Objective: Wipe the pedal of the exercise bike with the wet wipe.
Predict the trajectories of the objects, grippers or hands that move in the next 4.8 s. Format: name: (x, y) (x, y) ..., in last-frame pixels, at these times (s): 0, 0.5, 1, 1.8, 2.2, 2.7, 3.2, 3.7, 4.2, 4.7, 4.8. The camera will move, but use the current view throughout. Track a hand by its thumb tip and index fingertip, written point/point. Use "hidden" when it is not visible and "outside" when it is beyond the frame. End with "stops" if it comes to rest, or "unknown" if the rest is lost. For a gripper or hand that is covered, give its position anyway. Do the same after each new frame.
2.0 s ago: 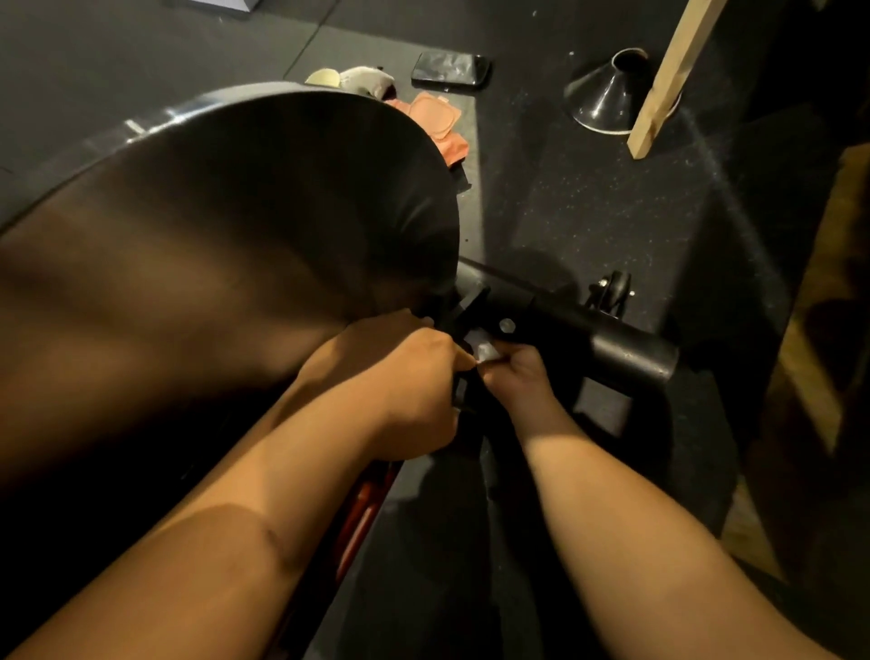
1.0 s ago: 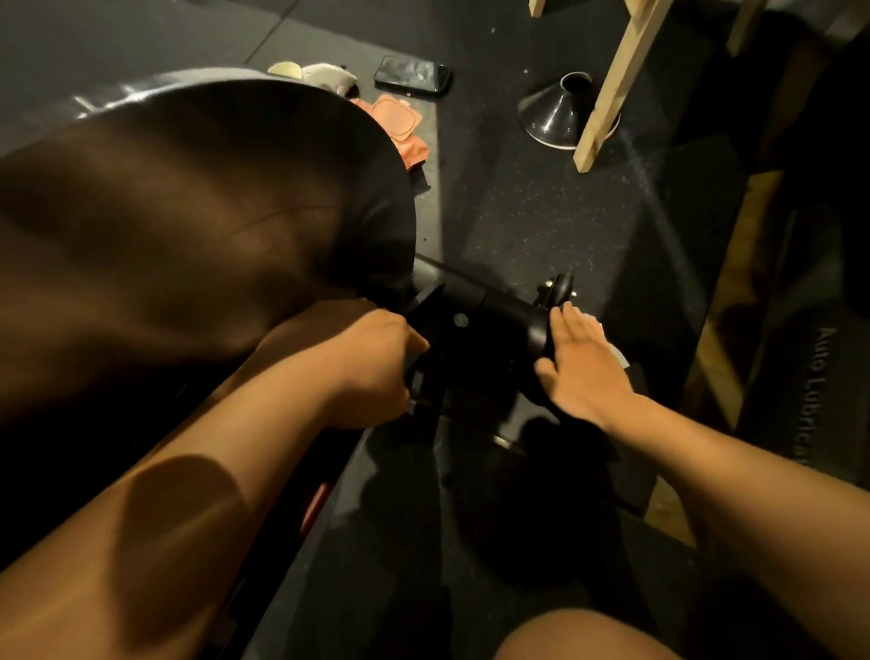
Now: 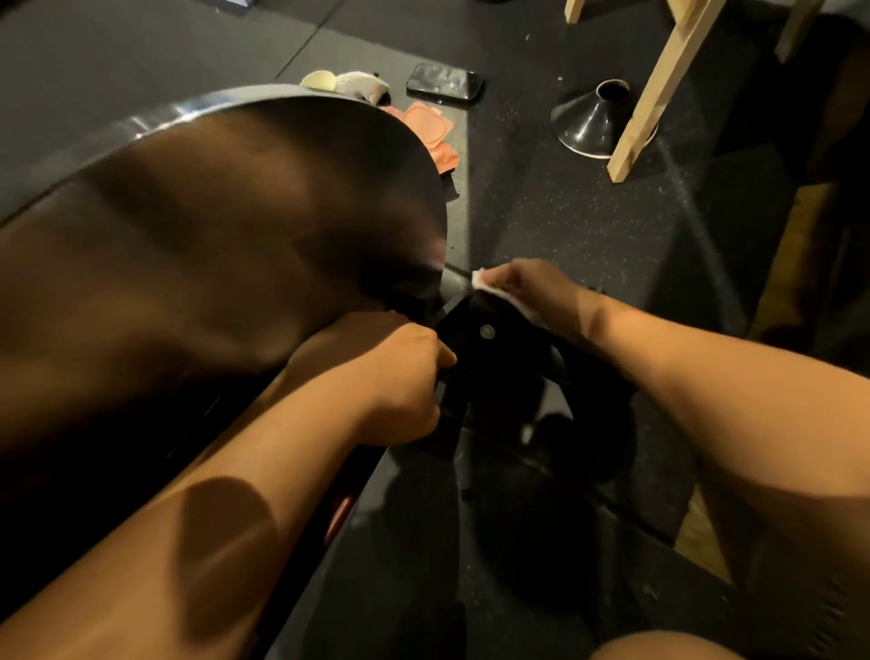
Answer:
white wet wipe: (489, 286) (450, 264) (495, 287) (571, 322) (540, 307) (502, 289) (530, 302) (564, 315) (547, 396) outside outside
left hand: (425, 405)/(458, 361) (427, 398)/(463, 356) (428, 402)/(448, 379) (425, 404)/(460, 363) (435, 413)/(445, 384) (432, 403)/(455, 375) (426, 402)/(456, 375) (434, 398)/(468, 355) (370, 429)/(391, 380) outside outside
right hand: (485, 285)/(479, 293) (455, 275)/(453, 272) (489, 305)/(490, 288) (575, 404)/(584, 328) (574, 410)/(598, 364) (499, 363)/(507, 299) (540, 379)/(535, 306) (562, 389)/(572, 317) (559, 418)/(568, 424) outside outside

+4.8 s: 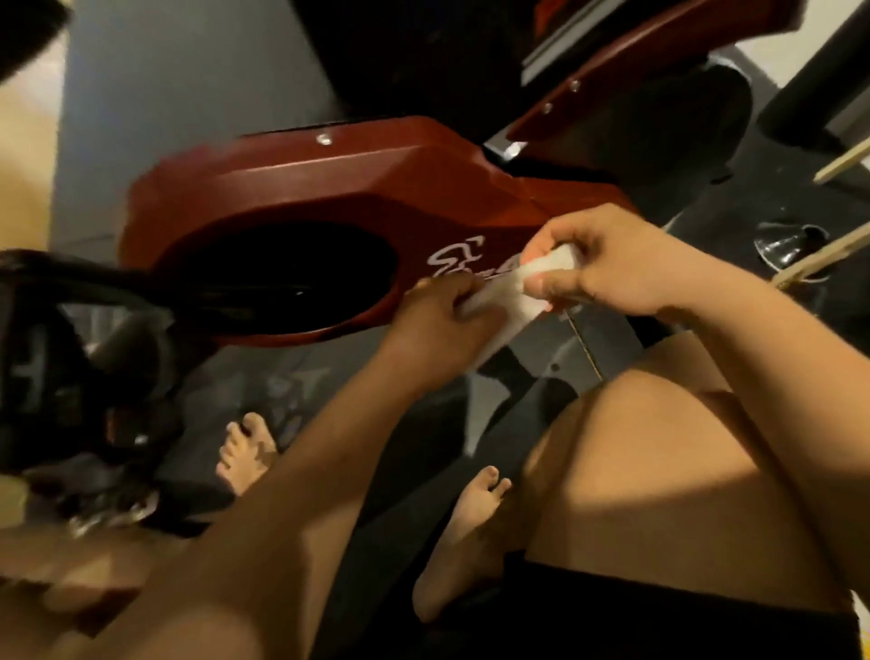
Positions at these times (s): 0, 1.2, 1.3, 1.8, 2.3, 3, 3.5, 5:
white wet wipe: (514, 297) outside outside outside outside outside outside (74, 470)
left hand: (505, 308)/(501, 301) outside outside outside outside outside outside (34, 449)/(93, 434)
right hand: (528, 287)/(522, 278) outside outside outside outside outside outside (88, 501)/(85, 504)

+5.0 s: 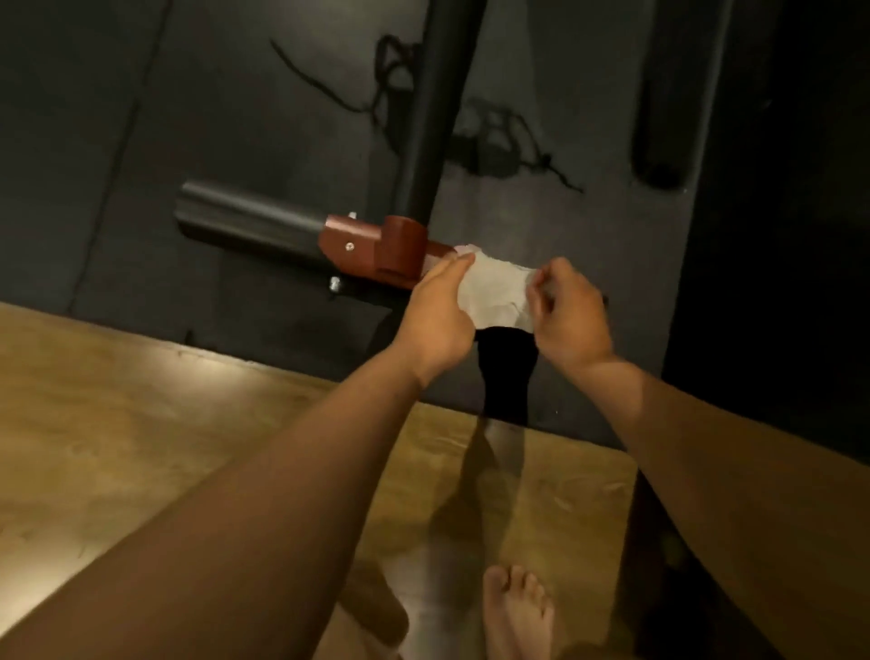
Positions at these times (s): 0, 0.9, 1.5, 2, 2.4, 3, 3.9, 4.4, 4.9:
white wet wipe: (496, 291) (460, 288) (519, 301) (506, 297) (486, 280) (557, 281) (507, 303) (495, 309) (557, 314)
left hand: (454, 317)/(465, 260) (427, 344)/(440, 279) (441, 293)/(412, 206) (487, 227)/(512, 153) (466, 223)/(498, 159) (465, 226)/(485, 159) (488, 240)/(502, 176) (485, 244)/(501, 185) (482, 242)/(499, 186)
right hand: (536, 290)/(539, 293) (468, 298)/(469, 256) (497, 347)/(496, 290) (469, 349)/(481, 280) (447, 332)/(459, 257) (532, 348)/(549, 284) (531, 281)/(554, 260) (493, 337)/(508, 239) (544, 344)/(555, 283)

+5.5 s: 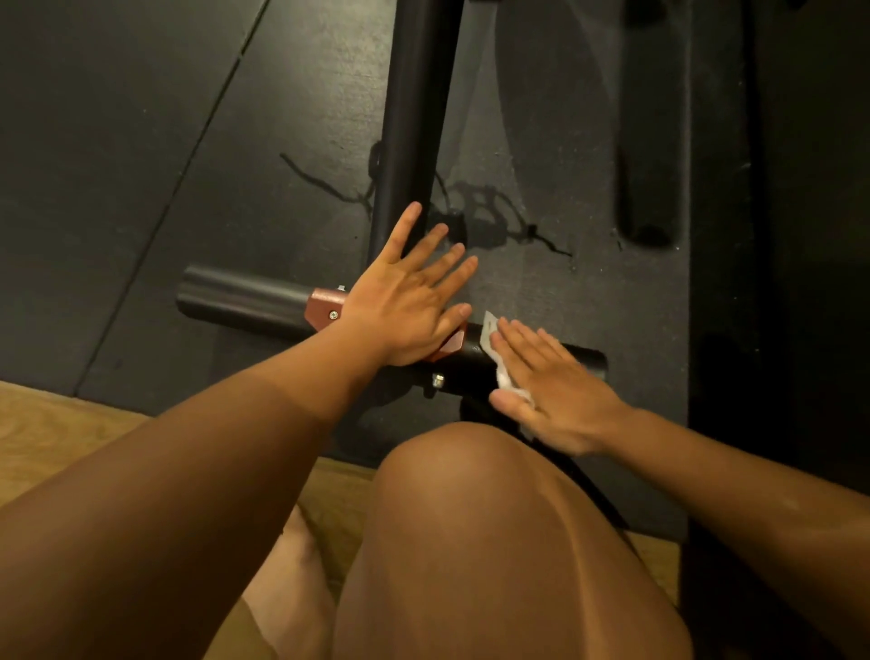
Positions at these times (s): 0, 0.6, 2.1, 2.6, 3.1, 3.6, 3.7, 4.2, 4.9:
white wet wipe: (502, 367) (488, 375) (533, 360) (607, 350) (608, 340) (532, 337) (498, 346) (522, 363) (524, 376)
left hand: (472, 305)/(476, 250) (473, 303)/(474, 252) (491, 380)/(493, 320) (493, 380)/(495, 324) (499, 383)/(500, 322) (447, 408)/(458, 346) (439, 423)/(443, 364) (531, 419)/(483, 358) (460, 374)/(511, 372)
right hand: (491, 396)/(494, 330) (475, 376)/(486, 320) (527, 383)/(518, 354) (582, 353)/(610, 343) (629, 329)/(586, 350) (520, 437)/(523, 369) (520, 448)/(499, 394) (575, 439)/(566, 400) (562, 403)/(529, 348)

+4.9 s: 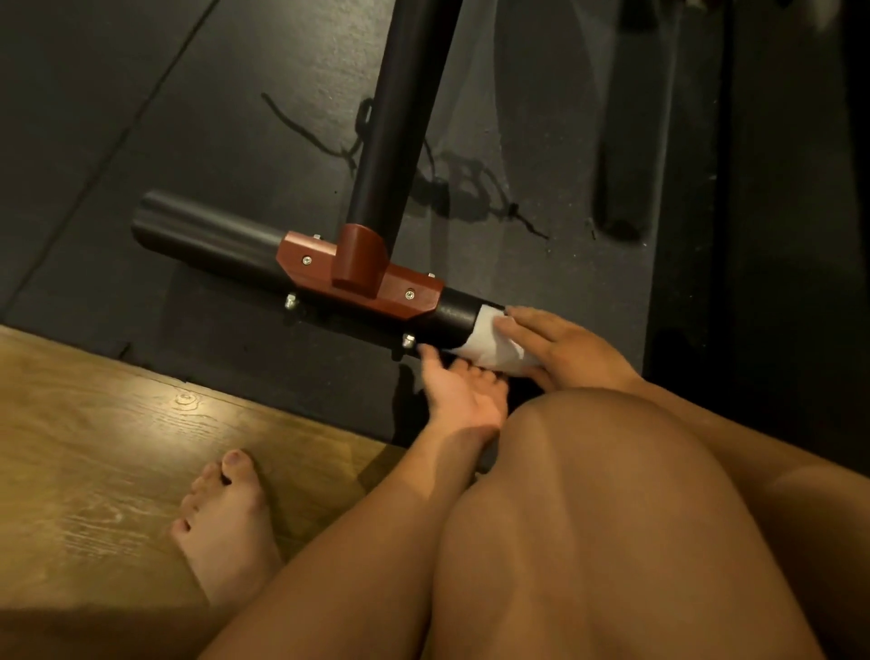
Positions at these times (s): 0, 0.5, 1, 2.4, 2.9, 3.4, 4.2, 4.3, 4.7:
white wet wipe: (495, 343) (536, 330) (450, 326) (366, 304) (328, 285) (242, 218) (270, 241) (282, 250) (285, 248)
left hand: (433, 334)/(482, 340) (469, 321)/(535, 358) (330, 347)/(391, 357) (414, 321)/(342, 308) (421, 338)/(327, 286) (266, 272)/(238, 198) (259, 251)/(270, 199) (277, 258)/(289, 216) (270, 234)/(274, 232)
right hand: (528, 372)/(503, 315) (537, 377)/(519, 336) (429, 344)/(450, 272) (434, 277)/(434, 267) (440, 271)/(440, 263) (306, 265)/(336, 252) (296, 262)/(324, 252) stops

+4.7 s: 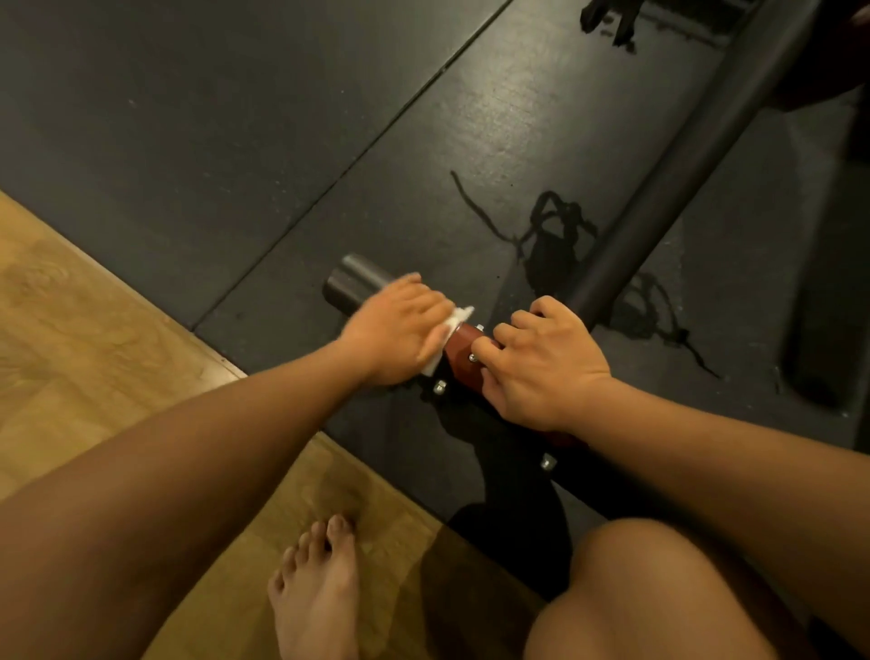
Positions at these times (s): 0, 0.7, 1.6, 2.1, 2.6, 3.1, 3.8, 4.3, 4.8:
white wet wipe: (446, 333) (428, 312) (358, 286) (335, 263) (347, 266) (403, 301) (414, 306) (401, 294) (448, 354)
left hand: (441, 322)/(436, 311) (428, 298)/(412, 292) (359, 267)/(348, 282) (345, 297)/(326, 262) (383, 289)/(325, 271) (453, 314)/(403, 292) (450, 318)/(412, 295) (415, 318)/(419, 282) (485, 426)/(488, 352)
right hand: (474, 368)/(493, 356) (474, 369)/(489, 356) (474, 369)/(486, 354) (476, 371)/(490, 359) (482, 373)/(498, 360) (481, 369)/(490, 347) (487, 368)/(507, 360) (486, 370)/(507, 363) (483, 362)/(478, 348)

